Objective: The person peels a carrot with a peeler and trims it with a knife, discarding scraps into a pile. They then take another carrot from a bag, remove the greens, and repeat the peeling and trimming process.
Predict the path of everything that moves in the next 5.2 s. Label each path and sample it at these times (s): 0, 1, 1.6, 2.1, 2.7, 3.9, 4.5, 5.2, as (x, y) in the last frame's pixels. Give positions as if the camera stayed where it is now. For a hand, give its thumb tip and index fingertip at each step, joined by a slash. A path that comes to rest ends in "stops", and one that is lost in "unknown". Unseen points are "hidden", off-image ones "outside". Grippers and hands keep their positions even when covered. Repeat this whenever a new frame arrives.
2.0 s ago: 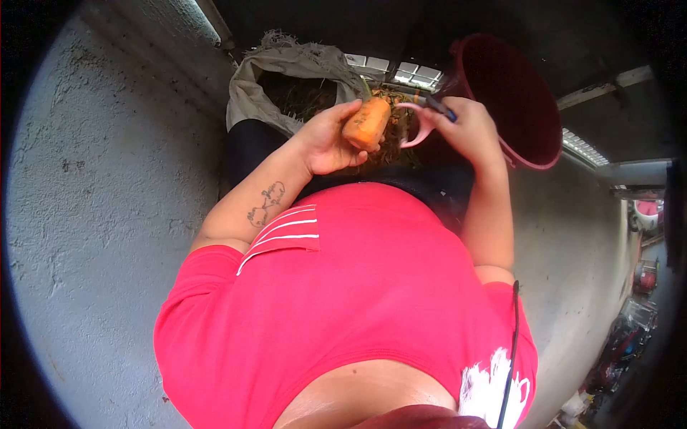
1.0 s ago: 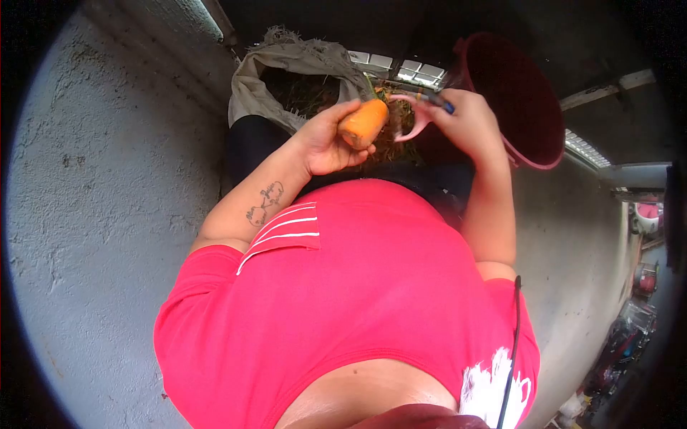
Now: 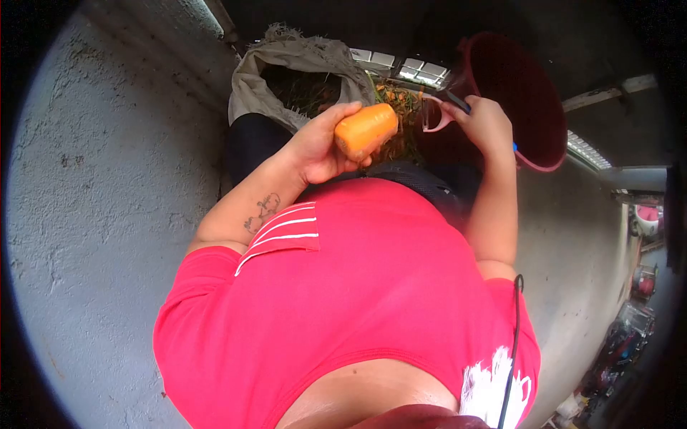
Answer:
thick orange carrot: (366, 130) (362, 124) (361, 131) (371, 130) (362, 134) (369, 130) (379, 148) (368, 134)
pink Y-shaped peeler: (444, 114) (437, 113) (419, 121) (389, 142) (450, 112) (386, 141) (395, 164) (391, 146)
blue-handled knife: (462, 104) (457, 105) (437, 109) (407, 126) (465, 106) (406, 127) (421, 145) (412, 131)
left hand: (354, 99)/(381, 122) (351, 101)/(375, 123) (353, 108)/(375, 128) (362, 112)/(384, 122) (348, 107)/(373, 124) (364, 110)/(384, 120) (370, 130)/(388, 144) (357, 110)/(382, 124)
right hand: (445, 105)/(466, 111) (440, 108)/(460, 114) (421, 114)/(441, 114) (390, 133)/(415, 127) (454, 110)/(470, 113) (389, 134)/(413, 129) (402, 153)/(424, 144) (397, 136)/(420, 130)

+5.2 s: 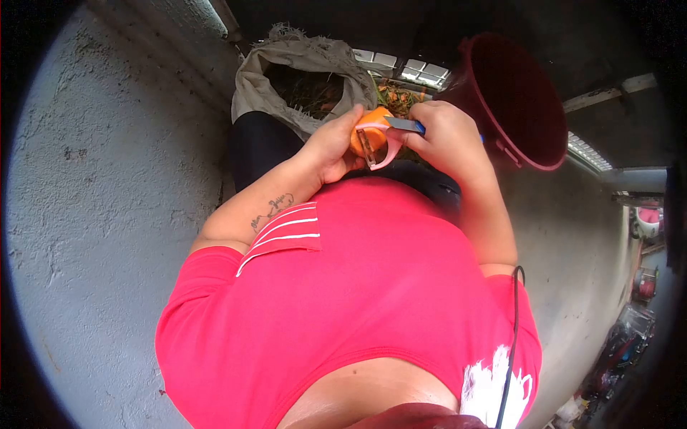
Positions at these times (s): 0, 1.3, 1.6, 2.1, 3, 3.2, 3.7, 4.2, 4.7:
thick orange carrot: (370, 130) (358, 122) (368, 127) (356, 129) (354, 123) (355, 138) (362, 133) (360, 135) (365, 127)
pink Y-shaped peeler: (393, 142) (435, 110) (385, 136) (431, 114) (434, 111) (405, 124) (398, 128) (406, 127) (391, 134)
blue-handled knife: (413, 127) (451, 102) (403, 121) (445, 103) (448, 102) (427, 111) (417, 116) (427, 111) (411, 116)
left hand: (360, 106)/(384, 120) (346, 96)/(370, 112) (361, 109)/(383, 120) (346, 108)/(369, 127) (341, 98)/(369, 118) (349, 106)/(369, 119) (356, 114)/(378, 129) (350, 111)/(370, 129) (358, 108)/(378, 122)
right hand: (399, 132)/(422, 126) (437, 104)/(457, 110) (387, 128)/(411, 123) (429, 107)/(450, 109) (435, 105)/(454, 108) (407, 115)/(431, 112) (400, 120)/(424, 120) (410, 119)/(431, 113) (389, 125)/(420, 120)

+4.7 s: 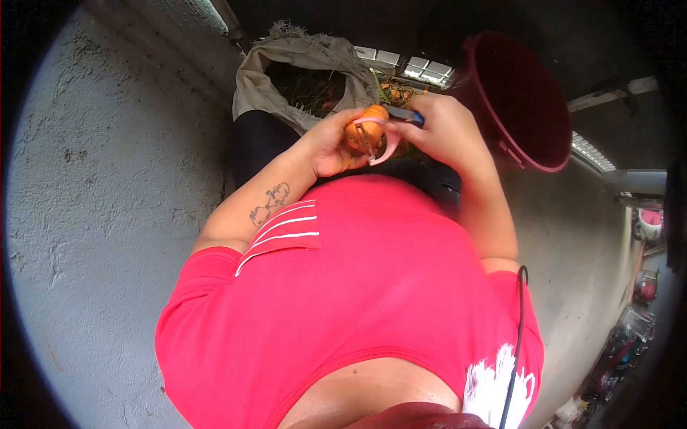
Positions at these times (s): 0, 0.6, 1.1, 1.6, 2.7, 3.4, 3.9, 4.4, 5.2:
thick orange carrot: (366, 128) (350, 120) (364, 127) (352, 120) (359, 132) (354, 128) (355, 137) (352, 115) (346, 123)
pink Y-shaped peeler: (392, 135) (433, 111) (384, 140) (414, 113) (377, 137) (374, 129) (408, 125) (418, 113) (434, 111)
blue-handled knife: (412, 117) (446, 99) (404, 119) (436, 102) (394, 116) (396, 112) (426, 109) (442, 98) (449, 98)
left hand: (359, 109)/(379, 122) (336, 97)/(364, 118) (358, 107)/(378, 118) (340, 98)/(366, 114) (358, 106)/(376, 122) (349, 104)/(366, 125) (346, 111)/(371, 138) (335, 95)/(374, 109) (331, 97)/(367, 117)
right hand: (390, 127)/(421, 121) (429, 102)/(451, 105) (383, 130)/(411, 122) (416, 107)/(438, 108) (374, 130)/(404, 119) (376, 121)/(406, 115) (409, 118)/(425, 115) (419, 104)/(440, 105) (434, 100)/(454, 103)

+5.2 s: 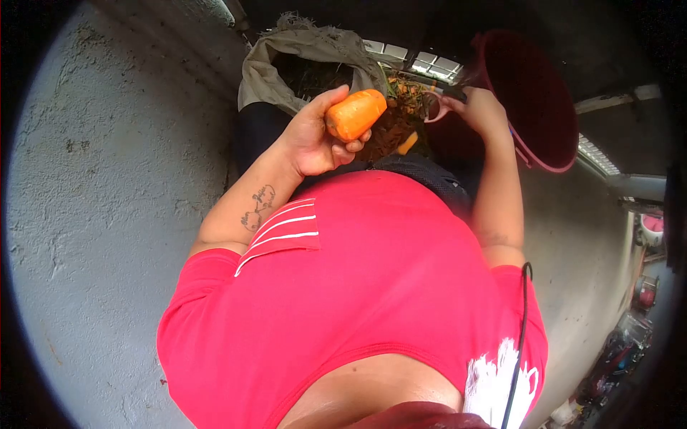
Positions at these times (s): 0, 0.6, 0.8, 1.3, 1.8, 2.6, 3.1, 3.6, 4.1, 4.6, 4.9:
thick orange carrot: (355, 115) (371, 117) (372, 122) (368, 122) (372, 119) (366, 126) (353, 102) (366, 118) (371, 113) (367, 128) (363, 122)
pink Y-shaped peeler: (443, 106) (393, 128) (400, 126) (431, 110) (392, 126) (437, 107) (422, 107) (396, 126) (435, 101) (405, 121) (436, 96)
blue-handled knife: (458, 94) (411, 100) (423, 96) (447, 96) (411, 102) (453, 92) (448, 90) (415, 93) (456, 88) (427, 94) (456, 84)
left hand: (341, 88)/(377, 110) (363, 94)/(386, 107) (359, 99)/(379, 116) (355, 99)/(376, 121) (362, 102)/(383, 114) (355, 105)/(377, 123) (347, 88)/(375, 95) (354, 93)/(380, 109) (353, 96)/(381, 105) (355, 101)/(381, 118) (348, 100)/(378, 114)
right hand: (443, 96)/(463, 100) (387, 117)/(419, 107) (396, 115)/(421, 104) (434, 103)/(447, 100) (387, 118)/(417, 104) (435, 100)/(455, 96) (420, 104)/(441, 94) (390, 121)/(420, 101) (430, 98)/(454, 94) (400, 117)/(429, 98) (431, 91)/(453, 88)

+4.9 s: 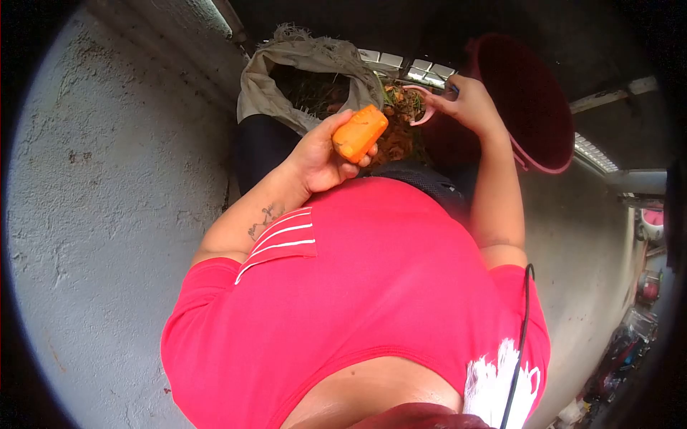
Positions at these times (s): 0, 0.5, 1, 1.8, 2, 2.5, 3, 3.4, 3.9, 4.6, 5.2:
thick orange carrot: (360, 133) (371, 127) (365, 137) (368, 134) (369, 135) (365, 123) (374, 128) (364, 111) (368, 108) (373, 114) (364, 103)
pink Y-shaped peeler: (430, 104) (387, 140) (430, 105) (394, 133) (408, 122) (414, 91) (365, 96) (341, 79) (345, 93) (361, 107) (340, 79)
blue-handled knife: (450, 91) (403, 111) (448, 88) (412, 105) (426, 98) (440, 90) (409, 120) (425, 103) (388, 127) (389, 123) (387, 116)
left hand: (344, 111)/(374, 124) (356, 112)/(380, 116) (348, 116)/(378, 130) (352, 111)/(373, 119) (352, 114)/(375, 125) (348, 113)/(373, 114) (385, 155)/(387, 111) (370, 124)/(364, 89) (358, 121)/(357, 85) (364, 116)/(367, 97) (364, 113)/(358, 85)
right hand: (425, 100)/(447, 95) (379, 134)/(412, 113) (424, 100)/(450, 93) (390, 127)/(421, 108) (401, 118)/(424, 103) (425, 91)/(443, 90) (388, 113)/(383, 109) (415, 108)/(420, 90) (382, 134)/(390, 92) (383, 125)/(374, 97) (383, 114)/(376, 93)

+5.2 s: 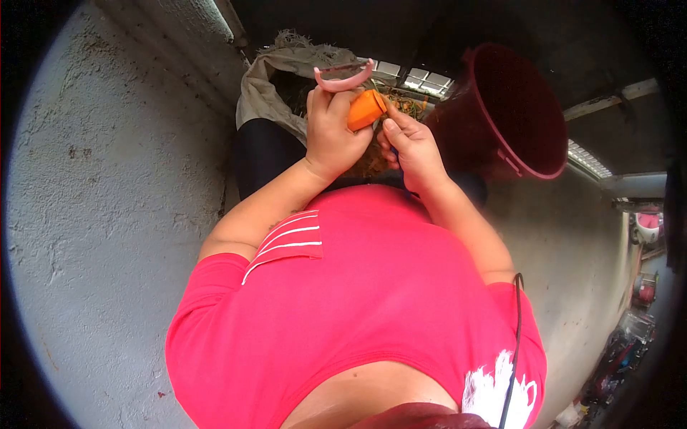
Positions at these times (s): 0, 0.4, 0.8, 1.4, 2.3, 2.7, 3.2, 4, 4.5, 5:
thick orange carrot: (366, 109) (362, 109) (368, 120) (381, 115) (364, 117) (365, 116) (367, 116) (363, 122) (360, 117) (358, 118)
pink Y-shaped peeler: (343, 85) (343, 85) (365, 97) (366, 93) (336, 89) (336, 87) (339, 91) (338, 92) (339, 89) (333, 88)
blue-handled knife: (388, 122) (390, 121) (402, 140) (416, 125) (378, 135) (378, 138) (375, 128) (385, 134) (381, 143) (384, 145)
left hand: (365, 119)/(360, 91) (368, 126)/(362, 96) (378, 130)/(383, 108) (368, 136)/(383, 100) (368, 127)/(353, 104) (369, 125)/(353, 100) (368, 122)/(355, 101) (373, 138)/(357, 106) (375, 137)/(359, 109) (367, 137)/(354, 104)
right hand: (384, 120)/(377, 100) (387, 121)/(379, 102) (402, 109)/(383, 114) (380, 133)/(396, 94) (373, 148)/(380, 123) (371, 147)/(382, 111) (372, 138)/(371, 103) (380, 144)/(374, 107) (377, 155)/(383, 104) (378, 154)/(383, 102)

